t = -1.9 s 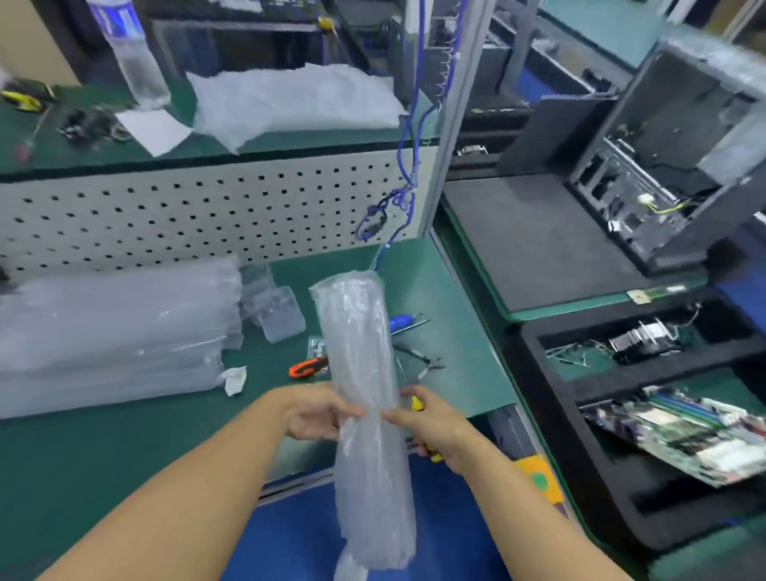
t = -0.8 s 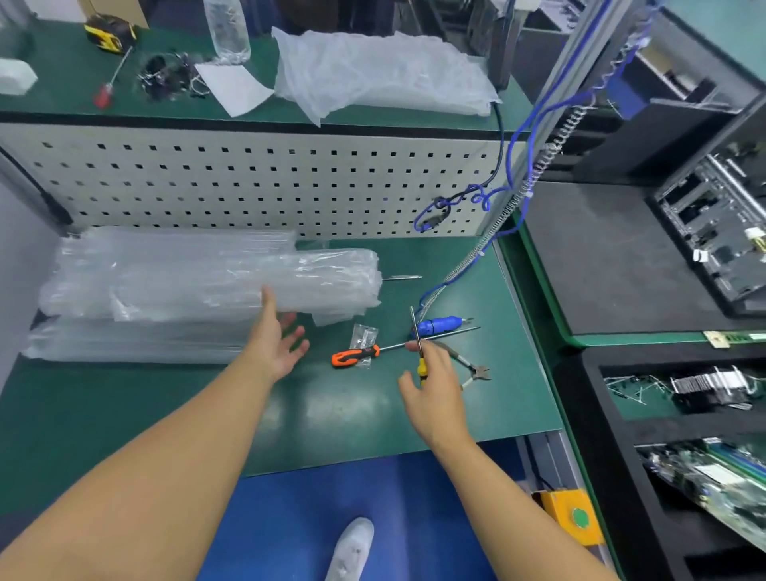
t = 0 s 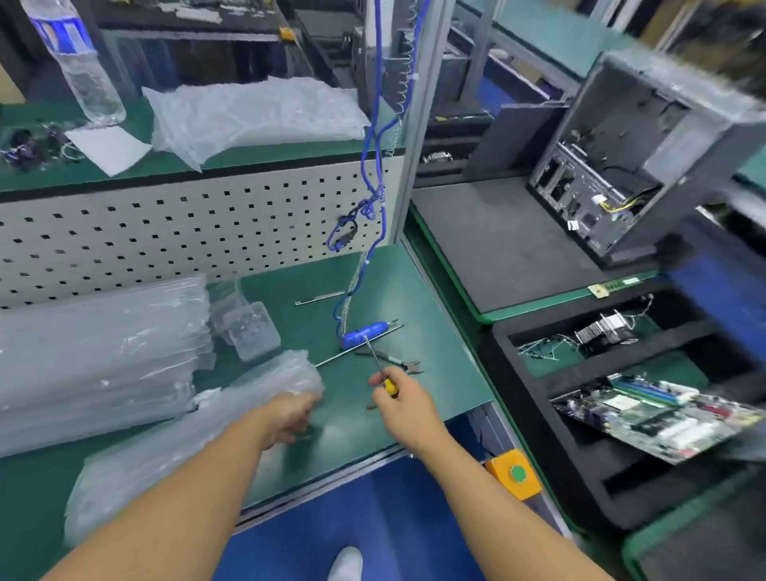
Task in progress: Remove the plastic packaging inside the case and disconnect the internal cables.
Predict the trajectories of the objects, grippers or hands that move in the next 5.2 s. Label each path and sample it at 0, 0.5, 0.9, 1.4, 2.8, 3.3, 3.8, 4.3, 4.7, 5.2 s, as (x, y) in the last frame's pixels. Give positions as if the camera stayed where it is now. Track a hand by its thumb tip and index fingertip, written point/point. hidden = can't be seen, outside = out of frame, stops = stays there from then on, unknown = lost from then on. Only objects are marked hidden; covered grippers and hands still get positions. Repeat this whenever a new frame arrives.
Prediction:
clear plastic air-cushion packaging: (191, 434) (353, 409) stops
yellow-handled screwdriver: (385, 380) (494, 417) (676, 466) outside outside outside outside outside outside outside
left hand: (320, 391)/(316, 410) (396, 441)/(391, 446) (566, 456)/(560, 460) outside outside outside outside outside outside outside
right hand: (380, 391)/(371, 389) (484, 424)/(468, 422) (653, 473)/(630, 456) outside outside outside outside outside outside outside

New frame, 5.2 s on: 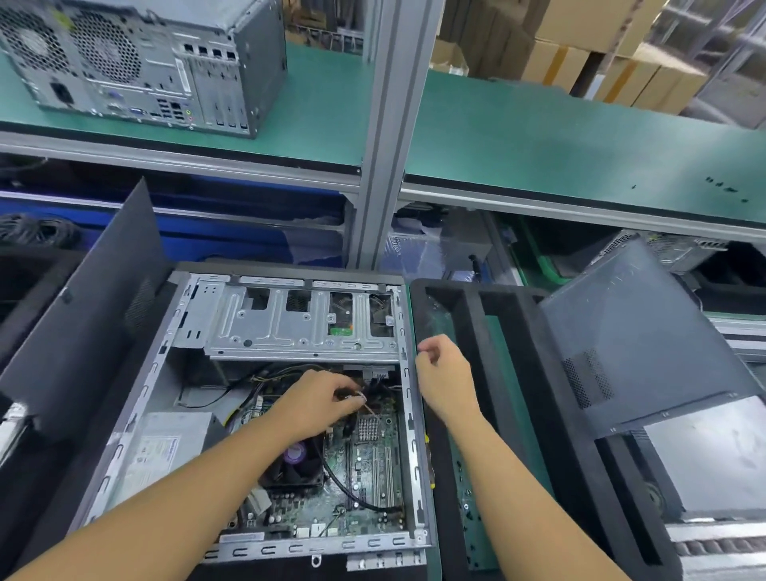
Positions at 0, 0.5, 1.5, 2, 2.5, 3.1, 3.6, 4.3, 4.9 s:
black internal cable bundle: (356, 391) (359, 402) (376, 409) (370, 405) (341, 400) (396, 375) stops
left hand: (364, 398)/(362, 387) (357, 399)/(360, 393) (355, 402)/(370, 386) (359, 406)/(365, 394) (301, 391)/(308, 405) outside outside outside outside
right hand: (424, 354)/(417, 349) (372, 400)/(374, 407) (369, 393)/(366, 401) (371, 413)/(355, 408) (323, 389)/(297, 395) outside outside outside outside

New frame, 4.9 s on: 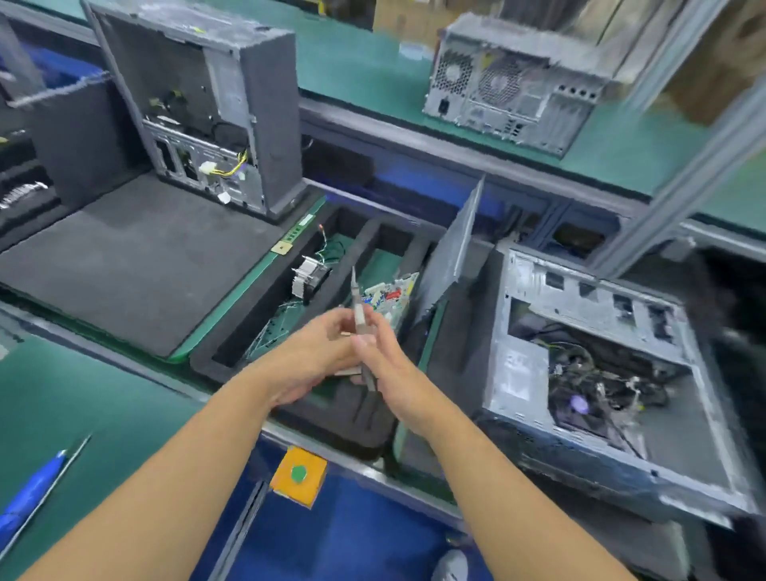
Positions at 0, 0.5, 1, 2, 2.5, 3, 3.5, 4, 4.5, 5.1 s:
grey-handled cutting pliers: (361, 329) (679, 368) (691, 415) (683, 413) (678, 413) (675, 414) (677, 411) (714, 412) (761, 411) outside
white zip tie: hidden hidden hidden (682, 386) (681, 385) (682, 390) (679, 388) (648, 381) (673, 370) (720, 418)
black internal cable bundle: (613, 389) (613, 389) (589, 396) (609, 403) (615, 402) (621, 402) (627, 400) (642, 389) stops
left hand: (382, 341)/(378, 324) (681, 341)/(687, 363) (630, 391)/(652, 384) (651, 377)/(656, 383) (650, 378)/(653, 384) (648, 377)/(656, 384) (646, 375)/(653, 380) (637, 360)/(645, 366) (662, 330)/(670, 329) outside
right hand: (350, 331)/(353, 304) (663, 354)/(657, 332) (686, 412)/(664, 407) (683, 417)/(660, 397) (665, 430)/(650, 415) (664, 437)/(648, 414) (658, 429)/(651, 412) (691, 418)/(684, 399) (726, 414)/(723, 394) outside

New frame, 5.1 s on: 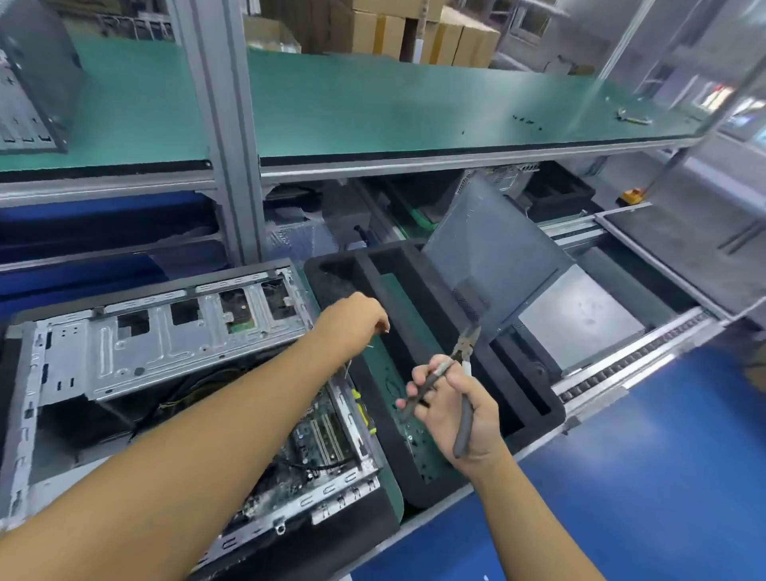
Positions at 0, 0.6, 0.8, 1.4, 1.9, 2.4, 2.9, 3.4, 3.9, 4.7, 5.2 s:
grey-handled cutting pliers: (452, 377) (426, 368) (386, 345) (322, 352) (450, 382) (450, 427) (430, 417) (427, 418) stops
white zip tie: (348, 365) hidden hidden hidden (345, 348) (345, 348) (345, 348) hidden hidden hidden hidden
black internal cable bundle: (280, 386) (280, 386) (280, 386) (280, 386) (280, 386) (280, 386) (280, 386) (280, 386) (272, 391) (266, 392) (277, 392)
left hand: (374, 324)/(385, 325) (335, 309)/(350, 284) (351, 292)/(362, 292) (329, 321)/(346, 340) (420, 361)/(407, 380) (426, 365)/(428, 366) (407, 360)/(412, 363) (342, 334)/(358, 344) (199, 400)/(223, 402) (211, 427)/(219, 420) (256, 399)/(268, 393)
right hand: (440, 374)/(434, 369) (413, 368)/(406, 364) (380, 330)/(358, 343) (326, 329)/(322, 353) (459, 374)/(464, 382) (458, 425)/(458, 429) (449, 431)/(445, 419) (413, 372)/(407, 367) (263, 445)/(276, 428) (269, 437)/(274, 467) (279, 357)/(294, 361)

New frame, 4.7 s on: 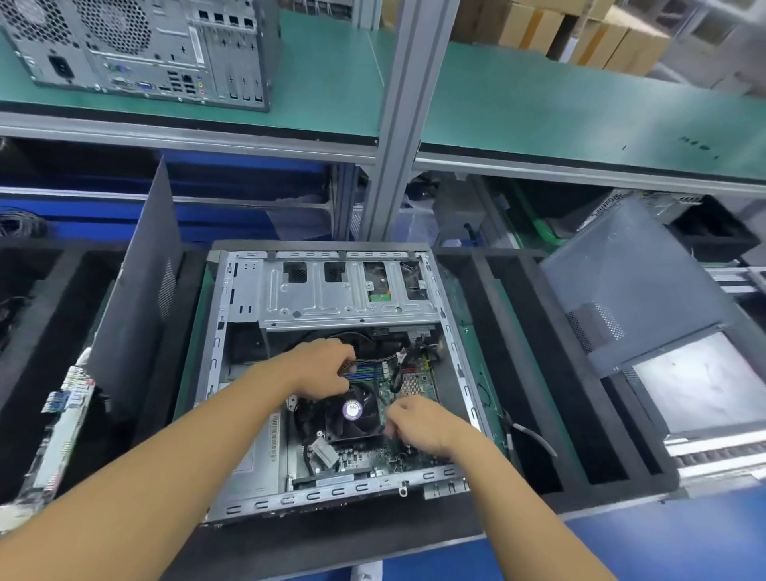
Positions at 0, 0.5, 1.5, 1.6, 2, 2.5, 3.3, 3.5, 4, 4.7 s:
black internal cable bundle: (385, 363) (394, 365) (403, 369) (403, 366) (401, 366) (402, 378) (377, 358) (362, 350) (355, 357) (415, 360)
left hand: (342, 380)/(348, 376) (381, 367)/(391, 365) (394, 365)/(400, 364) (396, 367)/(400, 367) (392, 357)/(395, 358) (348, 377)/(394, 371) (349, 343)/(344, 358) (336, 307)/(336, 333) (351, 258)/(357, 293) (326, 362)/(333, 362)
right hand: (390, 405)/(391, 433) (410, 335)/(421, 343) (415, 343)/(411, 352) (420, 330)/(414, 343) (421, 344)/(408, 360) (415, 352)/(412, 376) (406, 410)/(412, 414) (407, 406)/(405, 392) (356, 371)/(357, 339) (408, 364)/(396, 364)

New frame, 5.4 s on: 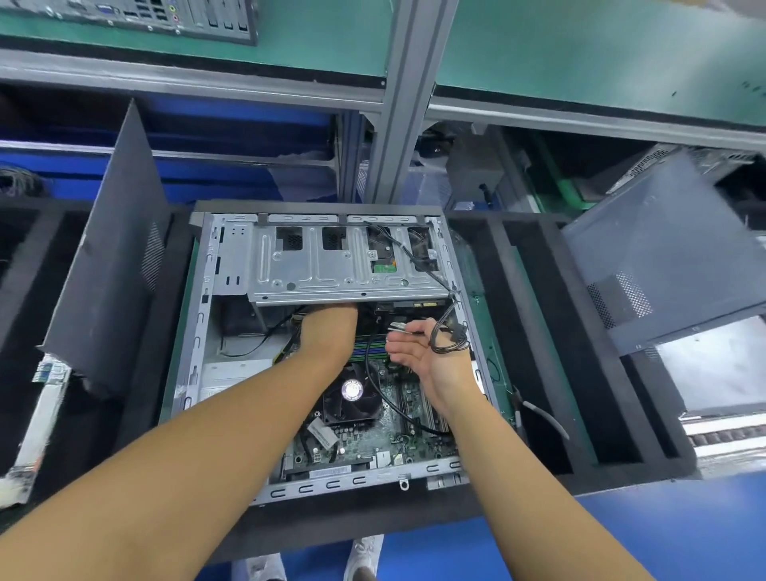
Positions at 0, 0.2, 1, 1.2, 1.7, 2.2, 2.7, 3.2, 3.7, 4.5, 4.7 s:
black internal cable bundle: (446, 333) (447, 334) (445, 333) (439, 337) (416, 367) (377, 405) (377, 402) (382, 385) (387, 393) stops
left hand: (338, 324)/(344, 330) (338, 313)/(348, 320) (350, 308)/(355, 313) (345, 321)/(355, 323) (341, 331)/(347, 345) (353, 375)/(325, 382) (366, 371)/(337, 395) (396, 330)/(362, 350) (397, 357)/(378, 355) (395, 340)/(392, 359) (393, 344)/(390, 360)
right hand: (422, 323)/(405, 330) (422, 324)/(404, 332) (415, 326)/(405, 331) (414, 326)/(402, 334) (386, 338)/(380, 361) (420, 375)/(404, 382) (417, 362)/(408, 355) (418, 404)/(418, 410) (411, 386)/(394, 386) (420, 340)/(411, 344) (425, 348)/(409, 346)

